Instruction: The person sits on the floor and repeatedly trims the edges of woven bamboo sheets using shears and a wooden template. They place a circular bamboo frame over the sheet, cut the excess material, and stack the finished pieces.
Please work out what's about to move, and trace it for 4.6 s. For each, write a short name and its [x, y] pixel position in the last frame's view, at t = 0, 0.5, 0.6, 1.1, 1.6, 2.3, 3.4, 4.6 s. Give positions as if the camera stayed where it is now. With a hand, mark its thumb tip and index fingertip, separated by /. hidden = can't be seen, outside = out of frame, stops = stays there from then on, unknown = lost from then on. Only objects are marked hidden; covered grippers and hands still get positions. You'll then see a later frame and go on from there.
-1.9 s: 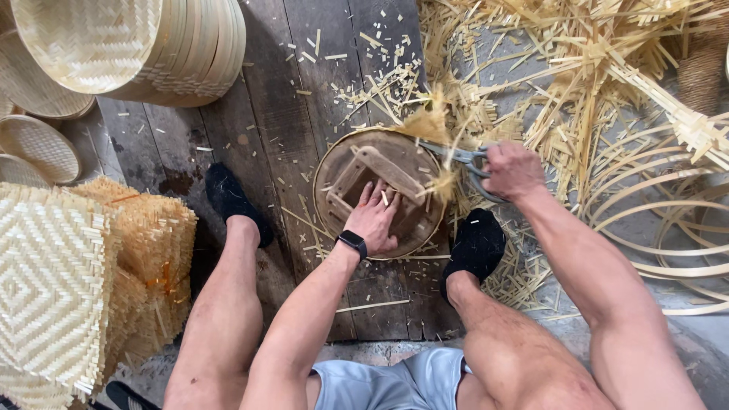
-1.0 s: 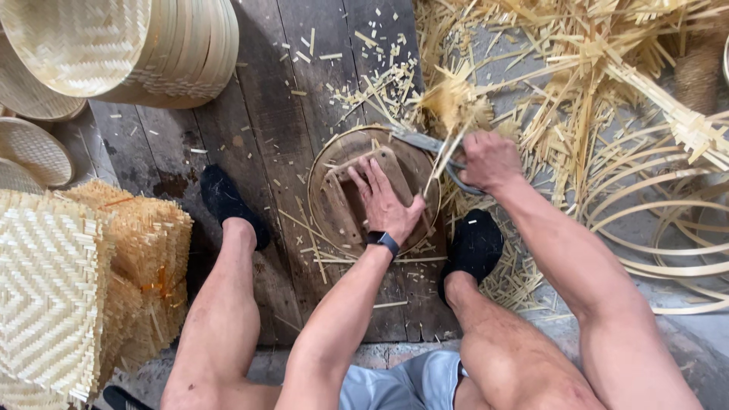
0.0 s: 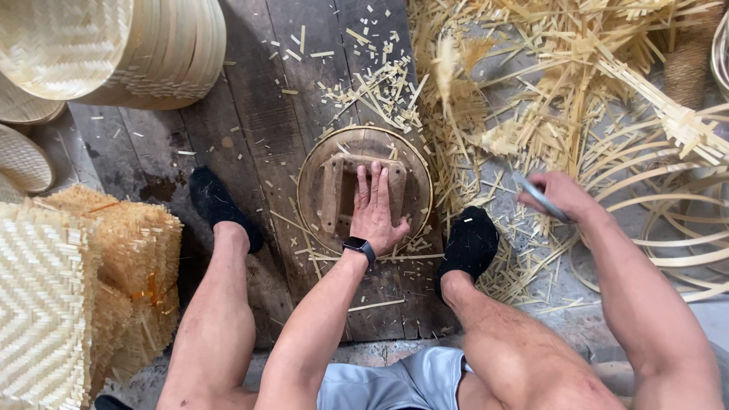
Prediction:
large metal shears: [535, 195] [575, 61] [548, 85] [514, 123] stops
round wooden template: [364, 190] [364, 190] [364, 190] [364, 190] [372, 189] [373, 188] [372, 168] [413, 176]
round woven bamboo tray: [364, 191] [364, 191] [364, 191] [372, 190] [372, 189] [372, 188] [371, 169] [289, 136]
ragged woven bamboo offcut: [484, 123] [562, 66] [556, 50] hidden hidden hidden hidden hidden
left hand: [403, 220]/[382, 168] [391, 194]/[377, 161] [376, 156]/[374, 135] [406, 136]/[401, 132] [340, 130]/[329, 137] [309, 198]/[313, 207] [340, 211]/[338, 218] [180, 135]/[212, 129]
right hand: [515, 198]/[528, 200] [551, 83]/[555, 95] [530, 106]/[545, 123] [427, 183]/[433, 180] [432, 202]/[438, 203] [434, 200]/[439, 203] [435, 169]/[448, 154] [468, 166]/[430, 168]

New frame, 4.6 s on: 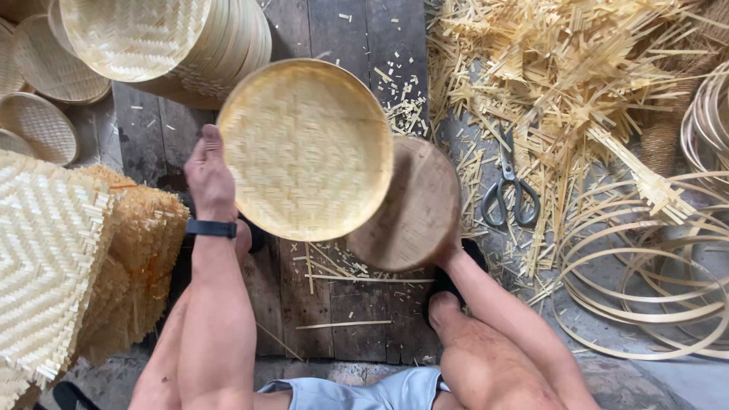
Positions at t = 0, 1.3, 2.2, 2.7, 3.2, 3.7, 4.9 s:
round wooden template: [407, 205] [374, 188] stops
round woven bamboo tray: [305, 149] [233, 27] [57, 15] [69, 69] stops
woven bamboo sheet: [25, 262] [25, 262] [25, 262] outside outside outside [377, 189]
left hand: [209, 133]/[233, 135] [248, 124]/[257, 113] [152, 68]/[162, 50] [139, 254]/[49, 226] [81, 276]/[82, 287] outside/[13, 282] [316, 207]/[308, 204]
right hand: [456, 204]/[421, 201] [446, 234]/[447, 234] [447, 231]/[449, 231] [449, 228]/[452, 228] [456, 225]/[458, 223] [455, 227]/[456, 226] [435, 203]/[458, 187]

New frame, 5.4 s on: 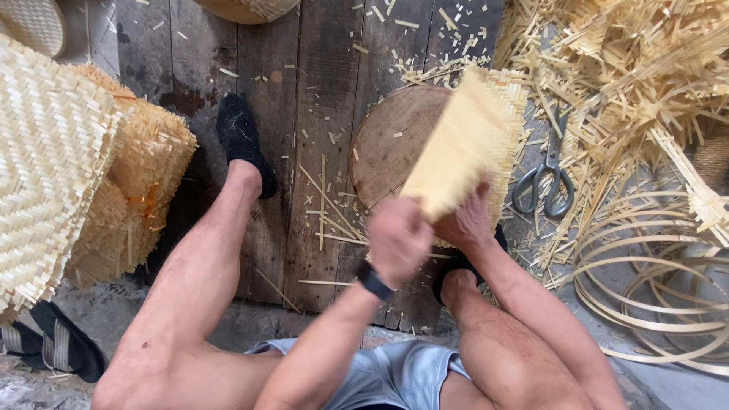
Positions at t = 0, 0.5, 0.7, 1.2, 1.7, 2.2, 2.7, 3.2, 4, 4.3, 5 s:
woven bamboo sheet: [465, 146] [421, 158] stops
thin bamboo hoop: hidden hidden hidden [667, 310] [659, 326] outside outside [518, 307] [508, 147] [477, 215] [464, 164]
left hand: [419, 218]/[418, 216] [350, 168]/[336, 157] [352, 170]/[337, 158] [341, 158]/[303, 139] [344, 135]/[312, 114] [519, 245]/[513, 274] [380, 202]/[390, 259] [356, 177]/[398, 217] [313, 115]/[335, 158] [342, 113]/[344, 157] [319, 114]/[325, 152]
right hand: [415, 210]/[429, 168] [407, 213]/[417, 172] [416, 215]/[426, 175] [654, 291]/[714, 309] outside [526, 294]/[561, 294] [418, 295]/[432, 295] outside/[725, 155] outside/[722, 155] [688, 174]/[646, 225] [664, 144]/[625, 188]

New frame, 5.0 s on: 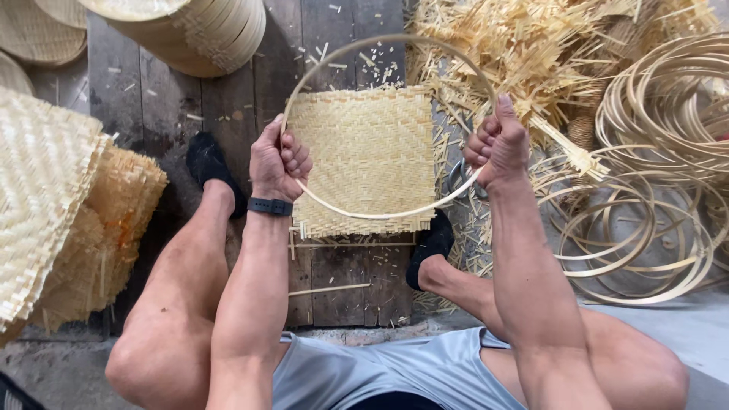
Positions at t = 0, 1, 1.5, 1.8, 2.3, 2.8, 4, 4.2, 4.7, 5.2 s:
thin bamboo hoop: [390, 126] [361, 148] [365, 151] [364, 149] [363, 152] [362, 149] [363, 162] [364, 166] [370, 161] [366, 171]
left hand: [276, 114]/[284, 142] [301, 161]/[293, 158] [304, 162]/[296, 160] [303, 161]/[295, 159] [302, 161]/[297, 160] [328, 115]/[314, 93] [354, 100]/[348, 114] [355, 100]/[348, 114] [326, 93]/[320, 91] [313, 129]/[318, 160]
right hand: [508, 93]/[498, 129] [423, 152]/[427, 144] [424, 154]/[427, 147] [426, 155]/[429, 146] [423, 156]/[427, 151] [344, 222]/[343, 175] [394, 110]/[395, 124] [401, 112]/[402, 134] [340, 97]/[351, 112] [331, 106]/[358, 125]

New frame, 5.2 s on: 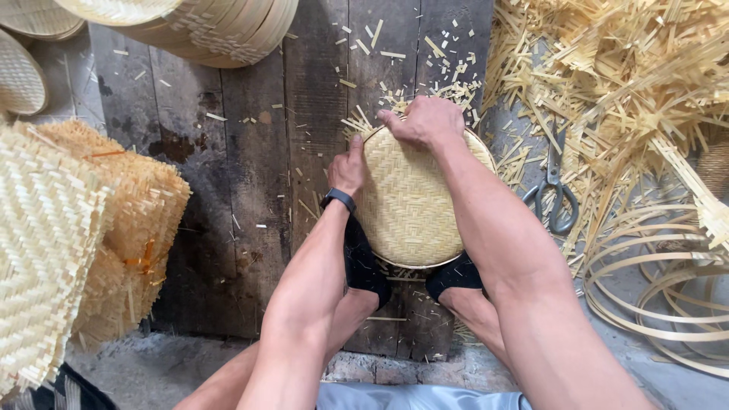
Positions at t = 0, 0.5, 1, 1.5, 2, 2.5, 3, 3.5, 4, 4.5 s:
large metal shears: [552, 178] [552, 178] [552, 178] [552, 178] [552, 178] [552, 178] [542, 191] [518, 208] [510, 193] [506, 193]
round wooden template: hidden hidden hidden [420, 180] [419, 195] [432, 194] [425, 205] [417, 192] [421, 194] [421, 198]
woven bamboo sheet: [417, 194] [409, 179] [407, 182] [417, 158] [415, 192] [426, 192] [418, 204] [411, 191] [414, 192] [413, 198]
thin bamboo hoop: [417, 195] [410, 189] [408, 192] [421, 165] [419, 195] [432, 194] [425, 205] [417, 192] [421, 194] [420, 200]
left hand: [355, 136]/[360, 165] [331, 165]/[321, 168] [329, 183]/[327, 190] [302, 150]/[322, 162] [354, 163]/[331, 158] [403, 216]/[371, 179] [465, 210]/[421, 170] [446, 226]/[447, 174] [437, 232]/[460, 183] [427, 244]/[464, 202]
right hand: [379, 116]/[413, 137] [622, 246]/[639, 231] [505, 242]/[510, 226] [561, 177]/[509, 179] [491, 200]/[510, 187] [448, 210]/[468, 172] [526, 228]/[552, 216] [503, 227]/[528, 209] [505, 203]/[532, 203] [496, 195]/[526, 190]

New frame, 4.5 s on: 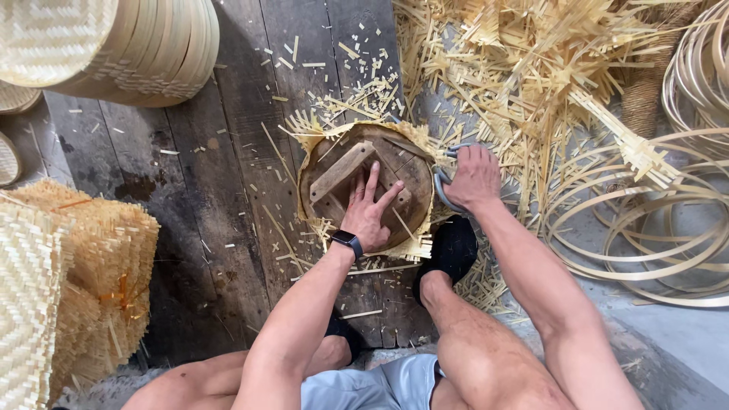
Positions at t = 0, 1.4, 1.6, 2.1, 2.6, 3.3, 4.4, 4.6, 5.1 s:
large metal shears: [444, 166] [429, 160] [432, 161] [435, 164] [435, 172] [419, 157] [422, 156] [446, 165] [442, 162]
round wooden template: [366, 187] [364, 200] [359, 201] [359, 200] [360, 204] [360, 199] [354, 196] [358, 193] [360, 193]
woven bamboo sheet: [366, 189] [364, 202] [359, 202] [359, 201] [360, 204] [360, 199] [354, 196] [358, 193] [360, 193]
thin bamboo hoop: [366, 189] [364, 202] [359, 202] [359, 201] [360, 204] [360, 199] [354, 196] [358, 193] [360, 193]
left hand: [383, 229]/[405, 182] [389, 242]/[377, 192] [375, 244]/[375, 197] [355, 238]/[378, 204] [401, 221]/[371, 178] [392, 229]/[379, 180] [402, 211]/[365, 181] [399, 227]/[372, 185] [386, 243]/[379, 194]
right hand: [440, 170]/[467, 160] [437, 171]/[463, 162] [446, 166]/[463, 167] [453, 169]/[467, 163] [454, 183]/[465, 171] [431, 175]/[457, 168] [443, 161]/[453, 159] [453, 175]/[476, 171] [451, 170]/[472, 161]

